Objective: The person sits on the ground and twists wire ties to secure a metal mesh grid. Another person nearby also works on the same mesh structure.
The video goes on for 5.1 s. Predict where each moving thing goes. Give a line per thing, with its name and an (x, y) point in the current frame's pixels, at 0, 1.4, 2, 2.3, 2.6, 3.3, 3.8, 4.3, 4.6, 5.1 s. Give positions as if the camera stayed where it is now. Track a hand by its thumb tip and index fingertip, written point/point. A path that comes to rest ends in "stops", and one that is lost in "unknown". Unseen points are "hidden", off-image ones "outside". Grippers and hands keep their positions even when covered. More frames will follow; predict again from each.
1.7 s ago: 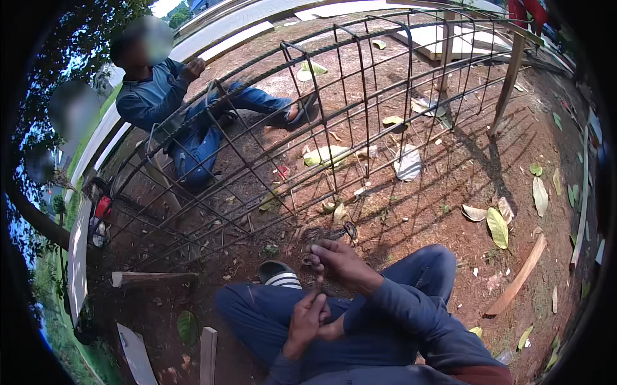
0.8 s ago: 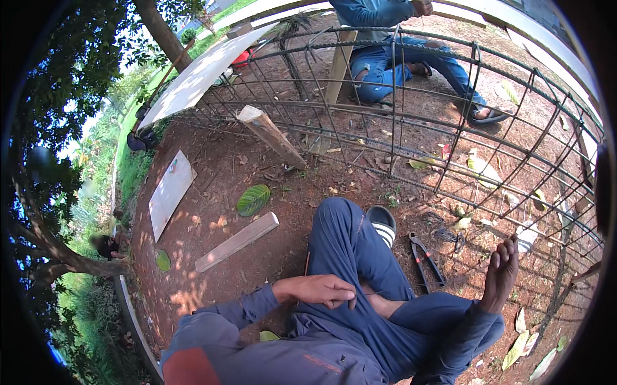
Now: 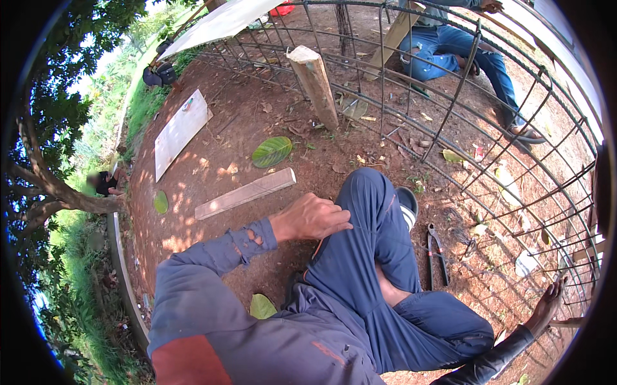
coil of thin tie wire: (559, 283) (515, 232) (498, 246) (485, 246) (472, 260) (463, 287) (504, 242) (509, 245) (496, 240) (494, 238)
left hand: (355, 226)/(341, 217) (237, 188)/(242, 183) (471, 272)/(475, 260) (464, 264)/(463, 257) (438, 272)/(435, 273) (457, 270)/(459, 264) (458, 253)/(464, 244) (467, 244)/(471, 244) (475, 233)/(477, 235) (479, 239)/(478, 232)
right hand: (562, 298)/(568, 292) (522, 230)/(517, 225) (501, 240)/(496, 237) (492, 238)/(483, 238) (480, 269)/(469, 256) (465, 294)/(447, 287) (518, 252)/(517, 238) (516, 253)/(513, 235) (505, 254)/(499, 237) (505, 249)/(498, 232)

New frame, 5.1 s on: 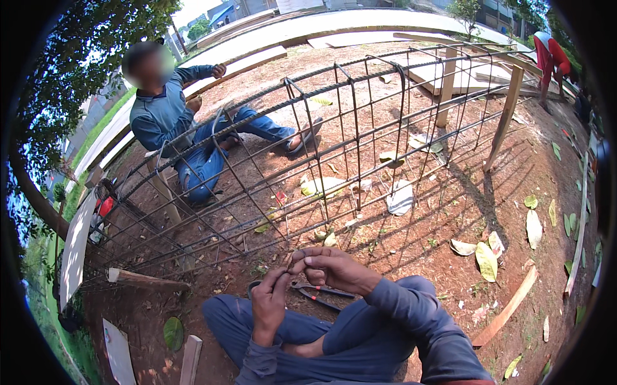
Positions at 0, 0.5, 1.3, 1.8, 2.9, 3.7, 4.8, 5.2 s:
coil of thin tie wire: (295, 261) (321, 242) (318, 235) (297, 273) (340, 225) (300, 281) (332, 234) (335, 235)
left hand: (286, 275)/(284, 270) (286, 281)/(288, 273) (299, 313)/(301, 304) (277, 302)/(282, 289) (305, 302)/(304, 293) (271, 281)/(270, 275) (289, 314)/(287, 310) (311, 324)/(309, 320)
right hand: (307, 258)/(292, 256) (320, 237)/(306, 232) (321, 233)/(312, 220) (304, 278)/(293, 270) (348, 210)/(338, 214) (301, 274)/(306, 285) (333, 225)/(324, 235) (339, 221)/(329, 228)

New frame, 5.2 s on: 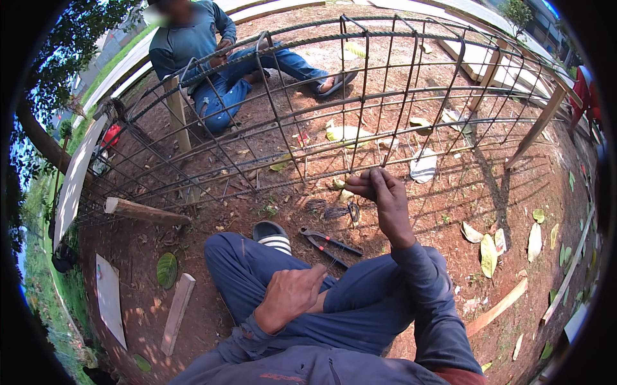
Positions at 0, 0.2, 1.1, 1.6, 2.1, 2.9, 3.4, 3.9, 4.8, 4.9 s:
coil of thin tie wire: (366, 185) (354, 192) (366, 189) (378, 173) (354, 192) (355, 193) (356, 186) (326, 219) (331, 209) (323, 213)
left hand: (322, 278)/(320, 272) (328, 286)/(326, 280) (328, 208)/(341, 207) (339, 220)/(346, 213) (337, 256)/(338, 241) (307, 234)/(307, 221) (324, 255)/(324, 243) (296, 210)/(298, 199) (333, 249)/(334, 237) (310, 235)/(318, 224)
right hand: (373, 171)/(360, 177) (363, 178)/(350, 183) (377, 173)/(365, 182) (391, 166)/(375, 169) (356, 187)/(350, 188) (370, 176)/(358, 187) (364, 179)/(351, 178) (330, 224)/(322, 231) (332, 207)/(331, 202) (325, 216)/(326, 216)

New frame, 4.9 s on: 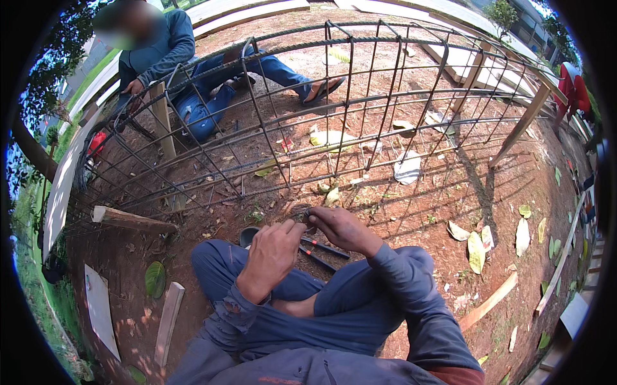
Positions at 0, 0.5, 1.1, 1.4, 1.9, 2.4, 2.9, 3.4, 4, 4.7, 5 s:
coil of thin tie wire: (309, 218) (310, 213) (316, 211) (315, 215) (312, 216) (306, 218) (305, 221) (309, 212) (315, 212) (350, 208) (359, 203)
left hand: (298, 239)/(305, 228) (301, 211)/(303, 200) (331, 232)/(314, 197) (329, 227)/(315, 199) (323, 223)/(310, 198) (310, 227)/(305, 198) (318, 229)/(304, 197) (321, 218)/(308, 198) (326, 218)/(320, 204) (278, 216)/(278, 209) (263, 230)/(259, 221)
right hand: (311, 220)/(312, 220) (318, 211)/(310, 221) (324, 205)/(314, 209) (324, 207)/(313, 210) (322, 208)/(308, 209) (314, 213)/(301, 215) (315, 219)/(305, 222) (319, 213)/(308, 214) (324, 211)/(314, 212) (343, 208)/(348, 209) (354, 201)/(368, 205)

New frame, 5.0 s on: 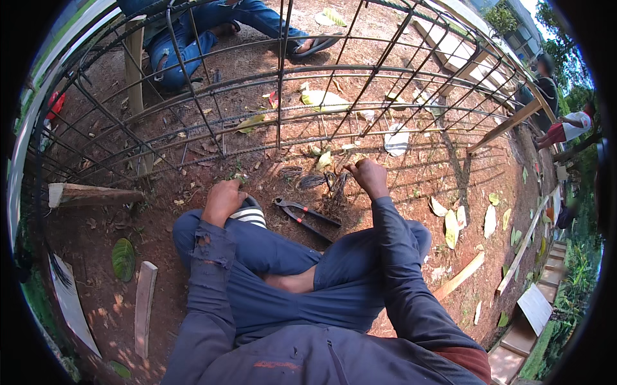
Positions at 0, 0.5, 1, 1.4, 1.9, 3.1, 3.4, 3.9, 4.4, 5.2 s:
coil of thin tie wire: (350, 169) (345, 178) (312, 188) (303, 188) (295, 189) (299, 188) (300, 188) (298, 186) (298, 186) (301, 192)
left hand: (247, 194)/(240, 184) (264, 200)/(260, 186) (293, 190)/(295, 187) (295, 193)/(297, 196) (291, 194)/(292, 191) (294, 196)/(296, 191) (296, 196)/(294, 195) (291, 193)/(290, 196) (280, 186)/(280, 189) (291, 193)/(291, 192)
right hand: (345, 167)/(358, 172) (344, 182)/(353, 176) (322, 186)/(312, 184) (309, 188)/(305, 184) (306, 194)/(302, 187) (303, 191)/(303, 186) (306, 189)/(303, 184) (305, 189)/(301, 180) (303, 190)/(301, 178) (294, 198)/(294, 190)

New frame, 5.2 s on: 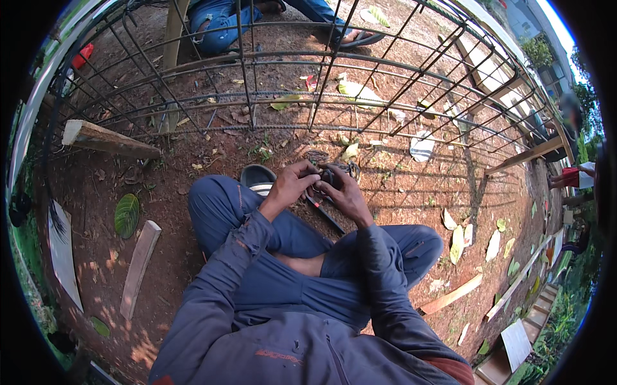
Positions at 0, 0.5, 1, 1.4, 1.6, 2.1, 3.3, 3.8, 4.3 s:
left hand: (317, 177)/(317, 176) (316, 174)/(315, 173) (313, 174)/(311, 169) (313, 173)/(312, 169) (310, 172)/(310, 168) (309, 168)/(308, 164) (313, 175)/(306, 174) (312, 174)/(305, 174) (313, 174)/(315, 165)

